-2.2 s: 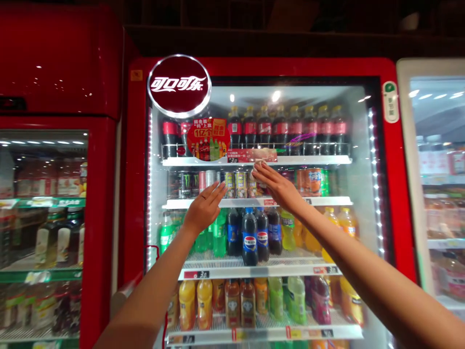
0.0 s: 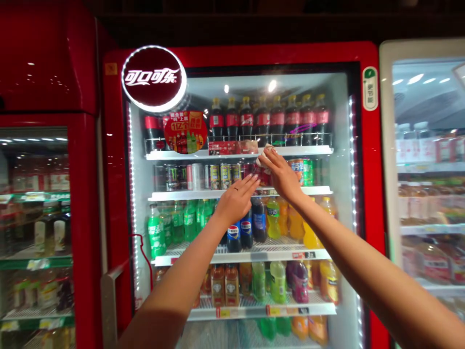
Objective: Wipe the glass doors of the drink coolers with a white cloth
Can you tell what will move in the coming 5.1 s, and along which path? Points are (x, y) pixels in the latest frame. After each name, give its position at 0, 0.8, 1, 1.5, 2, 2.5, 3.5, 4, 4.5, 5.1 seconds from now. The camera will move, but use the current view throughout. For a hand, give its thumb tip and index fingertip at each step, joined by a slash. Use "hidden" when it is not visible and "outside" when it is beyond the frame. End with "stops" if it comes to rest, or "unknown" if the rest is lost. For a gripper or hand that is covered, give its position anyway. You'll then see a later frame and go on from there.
white cloth: (265, 157) (271, 159) (277, 162) (272, 164) (274, 163) (274, 161) (292, 155) (296, 150) (299, 152) (306, 156)
right hand: (271, 170)/(257, 154) (271, 173)/(263, 155) (279, 176)/(267, 161) (276, 178)/(264, 164) (278, 177)/(267, 163) (279, 175)/(268, 160) (295, 169)/(283, 155) (296, 166)/(289, 150) (298, 168)/(296, 149) (308, 172)/(302, 155)

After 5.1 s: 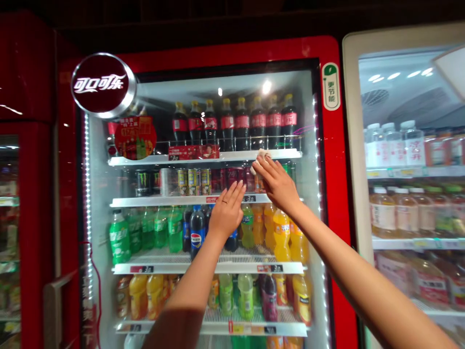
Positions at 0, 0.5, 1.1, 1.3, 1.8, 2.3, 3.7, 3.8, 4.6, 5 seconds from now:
white cloth: (259, 161) (265, 163) (278, 161) (281, 151) (285, 164) (294, 173) (324, 142) (328, 145) (327, 156) (331, 178)
left hand: (236, 206)/(245, 185) (237, 205)/(245, 186) (236, 205)/(245, 186) (235, 205)/(246, 186) (271, 184)/(278, 166) (293, 170)/(300, 165) (310, 152)/(336, 134) (316, 155)/(342, 139) (321, 163)/(344, 153) (323, 181)/(351, 174)
right hand: (265, 178)/(252, 160) (268, 178)/(255, 162) (280, 177)/(269, 161) (281, 169)/(272, 151) (293, 173)/(289, 156) (323, 191)/(321, 173) (327, 204)/(351, 184) (326, 204)/(350, 184) (332, 206)/(340, 184) (335, 207)/(341, 187)

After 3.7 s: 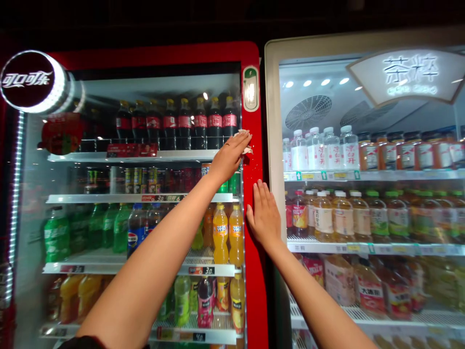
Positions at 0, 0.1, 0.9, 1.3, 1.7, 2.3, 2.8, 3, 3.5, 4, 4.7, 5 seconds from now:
white cloth: (245, 143) (249, 146) (244, 157) (247, 178) (247, 178) (247, 180) (246, 182) (246, 174) (231, 174) (217, 171) (222, 185) (207, 174)
left hand: (235, 153)/(254, 136) (240, 156)/(260, 140) (240, 163)/(258, 154) (243, 182)/(262, 175) (242, 180)/(262, 173) (242, 183)/(262, 177) (237, 185)/(259, 179) (237, 182)/(257, 168) (223, 183)/(241, 166) (209, 181)/(226, 165) (216, 193)/(233, 179) (200, 185)/(219, 170)
right hand: (249, 204)/(257, 184) (249, 205)/(258, 184) (255, 207)/(254, 185) (257, 208)/(255, 188) (256, 213)/(250, 194) (255, 212)/(248, 193) (255, 213)/(248, 194) (256, 213)/(248, 194) (256, 213)/(248, 194) (256, 213)/(248, 195) (258, 212)/(248, 193) (230, 215)/(226, 195)

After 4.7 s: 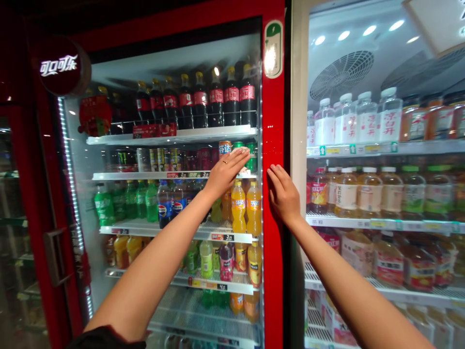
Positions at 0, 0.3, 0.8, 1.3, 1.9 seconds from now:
white cloth: (242, 160) (227, 149) (222, 153) (217, 157) (206, 156)
left hand: (236, 168)/(253, 153) (219, 160)/(238, 144) (214, 160)/(232, 148) (208, 167)/(225, 154) (198, 166)/(215, 151)
right hand: (277, 185)/(268, 167) (249, 189)/(247, 167) (234, 189)/(234, 170) stops

